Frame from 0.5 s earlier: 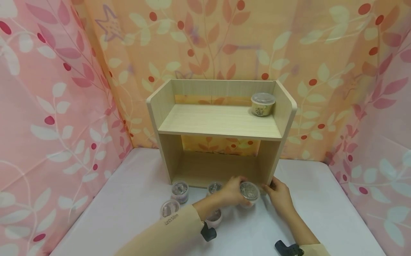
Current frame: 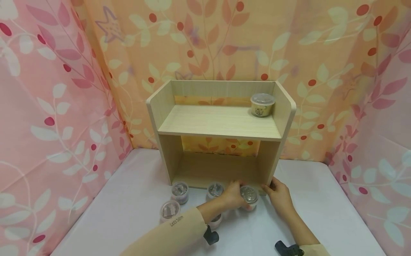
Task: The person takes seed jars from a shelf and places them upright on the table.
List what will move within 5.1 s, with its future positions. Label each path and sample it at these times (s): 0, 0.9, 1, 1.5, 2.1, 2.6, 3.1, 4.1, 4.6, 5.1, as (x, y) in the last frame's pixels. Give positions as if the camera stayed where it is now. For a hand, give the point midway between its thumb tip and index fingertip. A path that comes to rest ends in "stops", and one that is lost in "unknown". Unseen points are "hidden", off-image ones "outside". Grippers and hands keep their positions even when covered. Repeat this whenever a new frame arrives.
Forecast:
clear lidded seed jar: (262, 105) (262, 105) (262, 105) (262, 105) (262, 105) (262, 105) (262, 105) (254, 103) (248, 121) (246, 151)
left hand: (249, 198) (267, 170) (266, 154) (257, 96) (257, 93) (259, 96) (261, 99) (254, 95) (247, 114) (246, 146)

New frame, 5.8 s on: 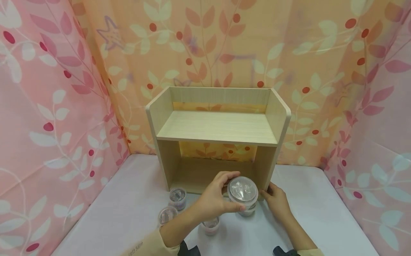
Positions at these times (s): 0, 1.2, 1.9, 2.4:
clear lidded seed jar: (243, 193) (246, 226) stops
left hand: (243, 192) (247, 227) stops

